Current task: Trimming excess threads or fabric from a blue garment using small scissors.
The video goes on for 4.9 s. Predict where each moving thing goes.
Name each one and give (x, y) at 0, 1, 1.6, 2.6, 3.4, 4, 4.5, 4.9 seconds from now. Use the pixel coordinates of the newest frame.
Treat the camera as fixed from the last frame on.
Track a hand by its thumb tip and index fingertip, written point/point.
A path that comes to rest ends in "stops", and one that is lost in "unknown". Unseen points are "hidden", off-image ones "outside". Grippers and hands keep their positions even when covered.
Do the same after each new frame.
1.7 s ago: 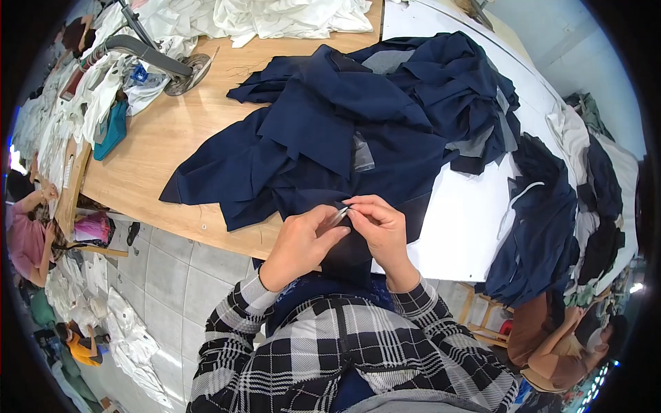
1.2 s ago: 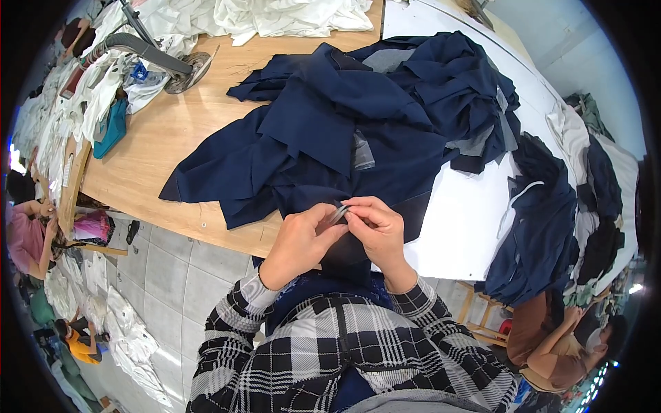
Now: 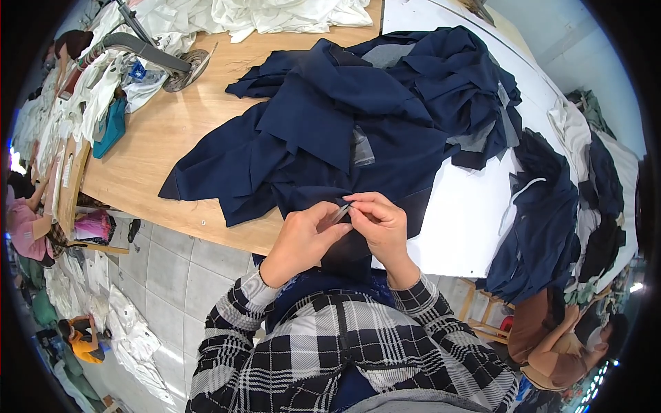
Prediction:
small metal thread snips: (340, 214) (336, 218) (336, 223) (319, 206) (343, 219) stops
left hand: (345, 227)/(338, 217) (343, 230)/(338, 225) (340, 236)/(336, 231) (340, 219)/(335, 219) (349, 238)/(341, 214) (347, 235)/(341, 221) (348, 235)/(343, 232) (352, 234)/(350, 232)
right hand: (353, 211)/(349, 207) (350, 216)/(345, 211) (353, 215)/(347, 213) (351, 226)/(348, 223) (357, 218)/(354, 211) stops

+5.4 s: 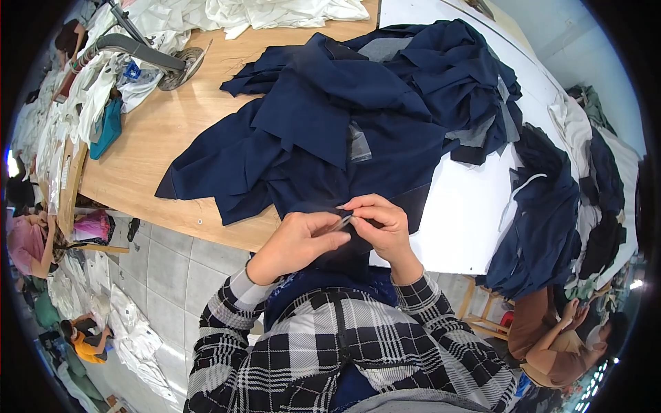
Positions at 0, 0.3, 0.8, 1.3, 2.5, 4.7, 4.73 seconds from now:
small metal thread snips: (341, 223) (323, 211) (319, 209) (322, 210) (342, 216) (321, 201) (323, 202)
left hand: (345, 236)/(342, 236) (344, 224)/(343, 210) (339, 217)/(337, 217) (340, 216)/(339, 216) (347, 231)/(336, 211) (343, 217)/(343, 218) (343, 217)/(343, 218)

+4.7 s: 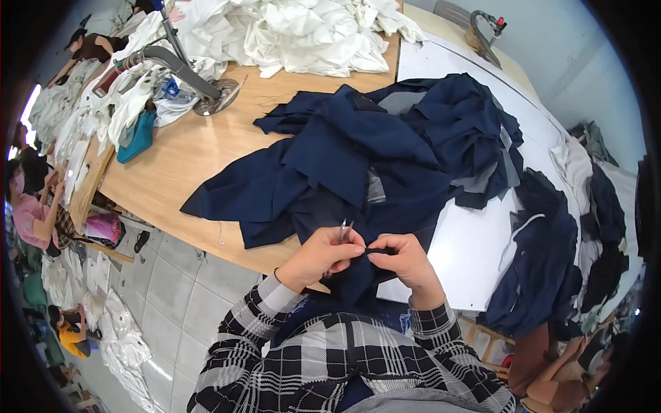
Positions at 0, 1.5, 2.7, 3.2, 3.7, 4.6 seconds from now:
small metal thread snips: (344, 233) (354, 246) (344, 227) (352, 227) (352, 226) (348, 211)
left hand: (361, 247)/(360, 248) (363, 247)/(363, 241) (366, 243)/(365, 233) (369, 240)/(368, 241) (370, 236)/(369, 240) (372, 221)/(367, 223)
right hand: (369, 256)/(367, 252) (368, 254)/(365, 248) (381, 235)/(375, 230) (373, 253)/(379, 226) (375, 251)/(381, 224) (379, 245)/(377, 232)

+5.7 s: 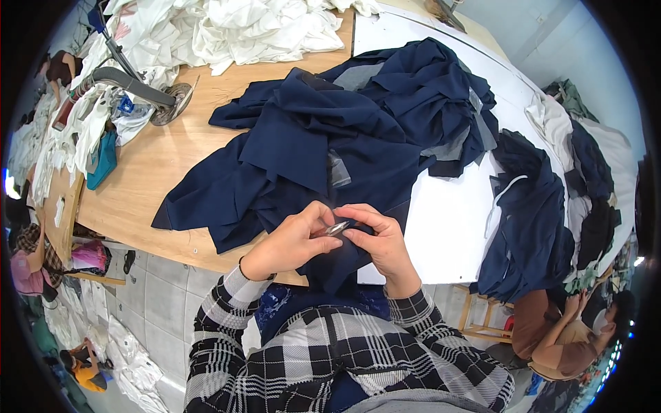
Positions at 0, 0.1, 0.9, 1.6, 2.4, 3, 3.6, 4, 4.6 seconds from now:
small metal thread snips: (336, 228) (336, 228) (311, 220) (324, 220) (321, 227) (316, 225) (318, 223) (332, 226) (304, 231)
navy blue garment: (325, 196) (325, 196) (320, 193) (312, 193) (313, 196) (311, 201) (313, 197) (323, 201) (320, 201)
left hand: (338, 242)/(329, 225) (338, 241)/(328, 225) (332, 226)/(333, 215) (333, 229)/(332, 223) (330, 233)/(325, 227) stops
right hand: (347, 235)/(339, 211) (347, 236)/(339, 212) (338, 236)/(354, 180) (343, 227)/(351, 185) (340, 230)/(340, 196) (336, 229)/(338, 193) (345, 227)/(348, 193) stops

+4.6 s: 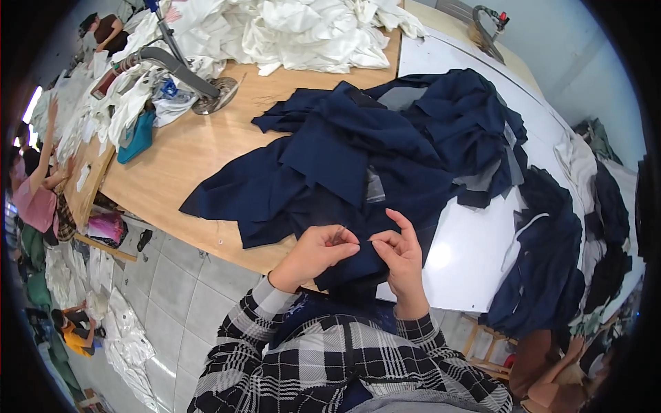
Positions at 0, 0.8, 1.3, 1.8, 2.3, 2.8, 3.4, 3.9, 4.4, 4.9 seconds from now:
small metal thread snips: (336, 239) (352, 264) (340, 262) (339, 260) (336, 258) (332, 256) (333, 245) (334, 236) (337, 229) (340, 232)
left hand: (358, 247)/(356, 246) (352, 256)/(362, 246) (337, 254)/(350, 244) (337, 254)/(349, 242) (337, 256)/(348, 244) (338, 251)/(347, 241) (354, 248)/(359, 238) (354, 242)/(353, 244) (357, 237)/(357, 240) (361, 241)/(361, 244)
right hand: (375, 243)/(386, 211) (380, 236)/(378, 226) (371, 243)/(372, 223) (373, 241)/(374, 223) (372, 242)/(374, 225) (372, 242)/(373, 226) (366, 250)/(365, 229) (364, 251)/(371, 245) (367, 255)/(366, 234) (369, 255)/(372, 231)

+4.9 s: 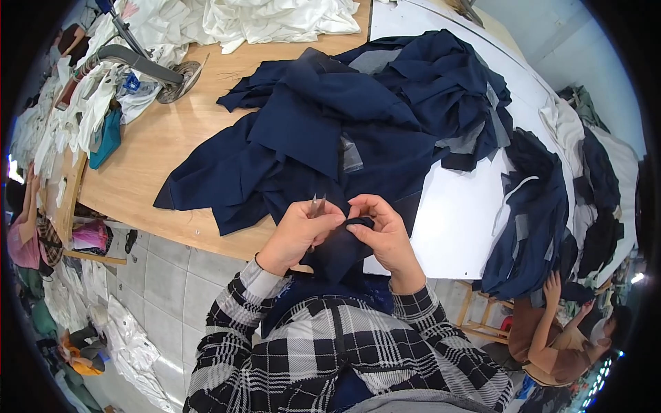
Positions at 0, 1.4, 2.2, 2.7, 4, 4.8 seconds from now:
small metal thread snips: (317, 208) (340, 216) (324, 201) (326, 205) (319, 211) (333, 216)
left hand: (341, 216)/(341, 218) (346, 228)/(331, 210) (348, 217)/(347, 212) (352, 220)/(351, 217) (344, 213)/(345, 205) (360, 230)/(353, 225)
right hand: (351, 229)/(351, 204) (354, 222)/(348, 201) (367, 215)/(371, 185) (366, 218)/(369, 191) (363, 216)/(365, 187) (365, 228)/(365, 221)

